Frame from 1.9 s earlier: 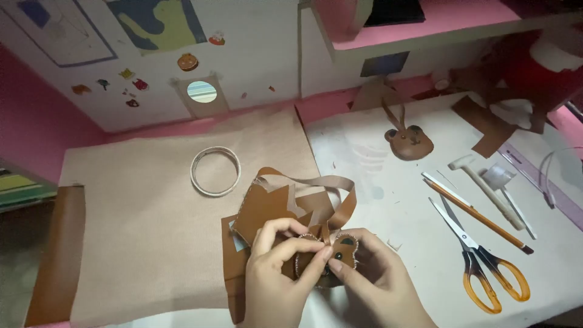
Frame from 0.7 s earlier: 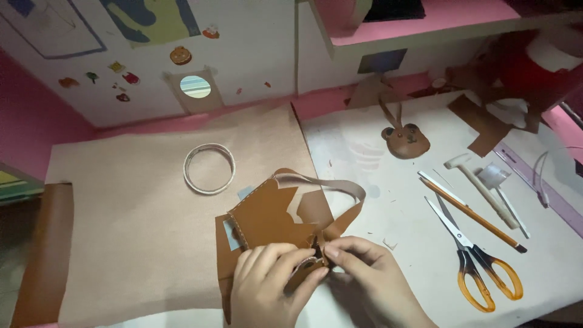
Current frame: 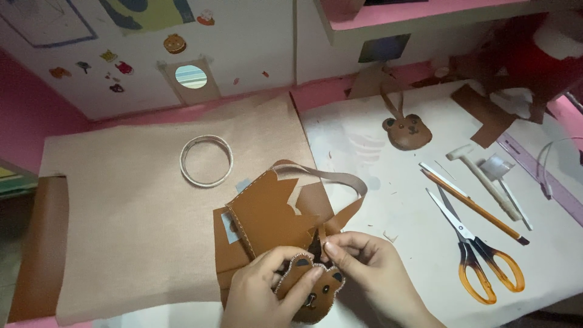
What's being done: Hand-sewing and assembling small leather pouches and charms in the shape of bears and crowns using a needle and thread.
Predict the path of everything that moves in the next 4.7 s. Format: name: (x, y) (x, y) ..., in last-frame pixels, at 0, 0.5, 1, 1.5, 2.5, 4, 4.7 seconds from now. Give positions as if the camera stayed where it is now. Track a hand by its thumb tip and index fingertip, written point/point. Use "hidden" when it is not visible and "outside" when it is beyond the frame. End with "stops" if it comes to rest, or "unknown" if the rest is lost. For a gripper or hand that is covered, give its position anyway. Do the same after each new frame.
brown leather crown pouch with handle: (271, 214) (271, 214) (271, 214) (271, 214) (273, 213) (249, 185) (255, 171)
bear charm with white edge stitching: (310, 290) (313, 290) (311, 286) (303, 277) (297, 277) (306, 237) (307, 227)
thin brown leather strip: (322, 242) (322, 243) (322, 242) (324, 244) (313, 247) (319, 204) (332, 204)
left hand: (317, 271)/(310, 260) (317, 267)/(310, 257) (315, 263)/(307, 260) (322, 271)/(317, 263) (305, 267)/(303, 268) (312, 223)/(313, 223) (321, 225)/(312, 206)
right hand: (328, 247)/(321, 252) (328, 254)/(325, 255) (330, 256)/(328, 255) (326, 263)/(321, 258) (338, 256)/(322, 266) (327, 216)/(323, 217) (333, 214)/(331, 212)

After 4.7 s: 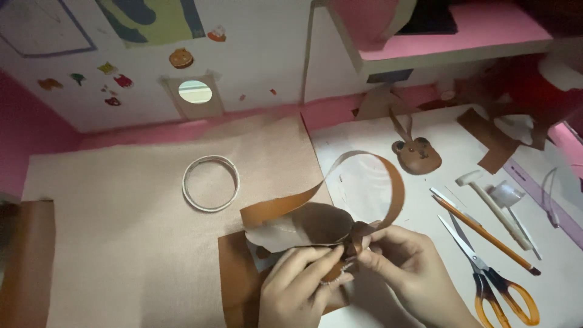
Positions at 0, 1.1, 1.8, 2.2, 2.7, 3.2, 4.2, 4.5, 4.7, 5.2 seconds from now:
bear charm with white edge stitching: (333, 272) (319, 278) (325, 277) (322, 277) (321, 283) (327, 293) (332, 308) (348, 272) (342, 269) (323, 269)
thin brown leather strip: (356, 242) (349, 248) (346, 242) (345, 236) (343, 237) (338, 238) (345, 233) (353, 237) (355, 242) (358, 240)
left hand: (348, 268)/(340, 248) (340, 262)/(339, 263) (346, 265)/(342, 254) (344, 264)/(342, 256) (337, 277)/(331, 256) (330, 262)/(333, 262) (321, 303)/(318, 288) (343, 274)/(341, 269) (343, 270)/(340, 264) (328, 275)/(311, 285)
right hand: (358, 254)/(355, 251) (352, 258)/(347, 257) (348, 246)/(347, 251) (345, 250)/(346, 257) (344, 246)/(339, 245) (337, 251)/(331, 256) (342, 240)/(338, 250) (347, 246)/(348, 252) (357, 256)/(364, 262) (359, 255)/(357, 253)

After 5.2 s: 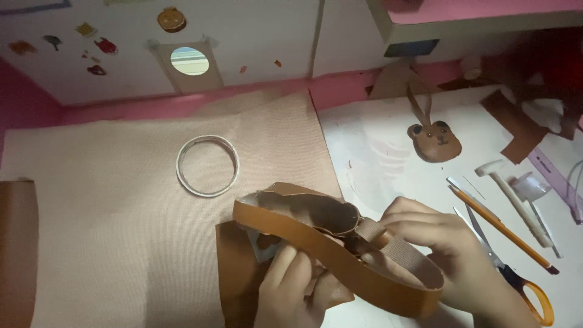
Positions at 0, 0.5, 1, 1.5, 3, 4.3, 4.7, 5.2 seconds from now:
brown leather crown pouch with handle: (305, 219) (302, 226) (300, 226) (298, 226) (304, 187) (304, 189) (303, 188) (295, 191)
bear charm with white edge stitching: (328, 264) (339, 271) (337, 276) (332, 279) (334, 246) (336, 262) (345, 264) (340, 285)
thin brown leather strip: (372, 239) (378, 241) (368, 240) (366, 242) (350, 207) (361, 201) (358, 206) (358, 212)
left hand: (333, 271)/(314, 281) (354, 265)/(344, 256) (350, 267)/(346, 261) (350, 268)/(346, 264) (342, 232)/(342, 229) (348, 259)/(338, 248) (348, 252)/(343, 236) (345, 240)/(342, 245)
right hand: (372, 257)/(369, 254) (364, 265)/(364, 269) (367, 269)/(365, 267) (361, 273)/(361, 251) (366, 217)/(363, 227) (359, 211)/(364, 218) (355, 218)/(363, 219) (349, 226)/(354, 230)

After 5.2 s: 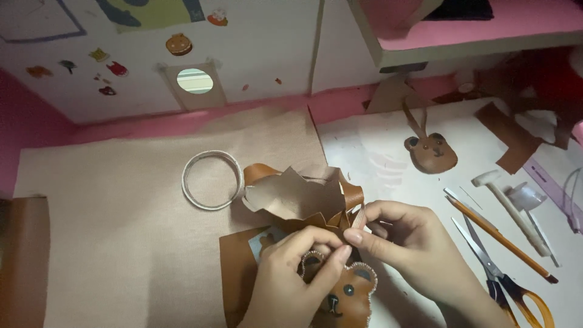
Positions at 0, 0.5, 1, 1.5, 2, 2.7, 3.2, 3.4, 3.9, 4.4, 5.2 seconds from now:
bear charm with white edge stitching: (341, 293) (336, 292) (336, 289) (338, 295) (334, 297) (338, 301) (330, 289) (326, 274) (338, 274) (329, 264) (328, 263)
thin brown leather strip: (357, 222) (352, 222) (352, 225) (353, 229) (354, 232) (357, 229) (363, 228) (362, 230) (361, 223) (364, 228) (359, 234)
left hand: (344, 250)/(342, 254) (342, 248)/(337, 255) (342, 247)/(338, 248) (344, 255)/(343, 258) (343, 258)/(337, 262) (349, 263)/(350, 261) (353, 267)/(328, 259) (348, 272)/(354, 283) (347, 269)/(340, 247) (352, 264)/(348, 258) (348, 257)/(345, 254)
right hand: (349, 236)/(354, 239) (355, 235)/(352, 238) (353, 238)/(350, 245) (349, 245)/(353, 254) (353, 251)/(354, 251) (352, 249)/(352, 257) (359, 249)/(360, 256) (356, 251)/(359, 258) (356, 241)/(361, 244) (357, 244)/(355, 249) (358, 251)/(359, 263)

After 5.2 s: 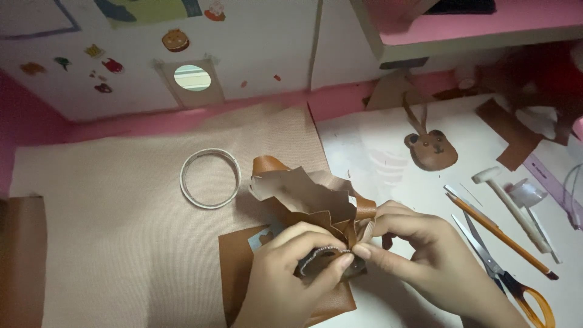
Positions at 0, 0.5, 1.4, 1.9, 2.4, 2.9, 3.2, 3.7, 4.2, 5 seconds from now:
brown leather crown pouch with handle: (305, 202) (304, 207) (292, 209) (285, 219) (292, 182) (312, 197) (309, 198) (306, 210) (315, 219) (218, 187)
bear charm with white edge stitching: (328, 262) (331, 276) (328, 275) (325, 299) (341, 243) (376, 238) (362, 254) (303, 291) (294, 290) (294, 290)
thin brown leather strip: (359, 233) (349, 232) (346, 232) (336, 248) (345, 187) (367, 193) (360, 202) (351, 194) (363, 186) (325, 242)
left hand: (348, 257)/(345, 254) (341, 253)/(338, 258) (333, 252)/(332, 255) (325, 272)/(327, 272) (339, 213)/(339, 211) (375, 218)/(371, 215) (364, 233)/(363, 229) (306, 271)/(296, 257) (305, 241)/(300, 238) (193, 163)/(173, 134)
right hand: (357, 250)/(359, 263) (353, 259)/(348, 260) (370, 266)/(364, 247) (436, 267)/(427, 271) (379, 228)/(365, 228) (401, 215)/(382, 226) (365, 217)/(366, 228) (363, 205)/(357, 212) (384, 202)/(382, 212) (343, 256)/(356, 271)

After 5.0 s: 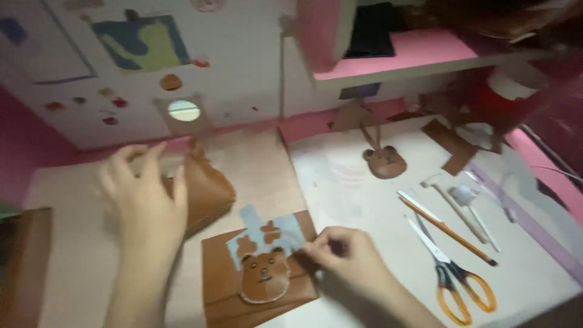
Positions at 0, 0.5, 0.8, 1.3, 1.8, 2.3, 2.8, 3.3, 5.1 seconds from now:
brown leather crown pouch with handle: (199, 193) (175, 203) stops
thin brown leather strip: (290, 239) (290, 254) stops
spool of white thread: (465, 193) (465, 193) (465, 193) (465, 193) (465, 193) (476, 181) (383, 225) (382, 229) (382, 229)
sewing needle: hidden hidden hidden (418, 191) (348, 233) (363, 249) (370, 248) (386, 249) hidden
left hand: (178, 171)/(163, 150) (284, 183)/(286, 178) (332, 218)/(341, 215) (346, 231)/(358, 223) (346, 234)/(347, 238) (358, 242)/(360, 245) (370, 253)/(369, 256) (382, 259)/(385, 259) outside
right hand: (302, 246)/(313, 259) (426, 219)/(426, 227) (425, 196)/(422, 199) (413, 202)/(414, 214) (389, 235)/(380, 221) (472, 187)/(487, 179) (373, 241)/(397, 202) (389, 256)/(381, 252) (397, 247)/(393, 242)

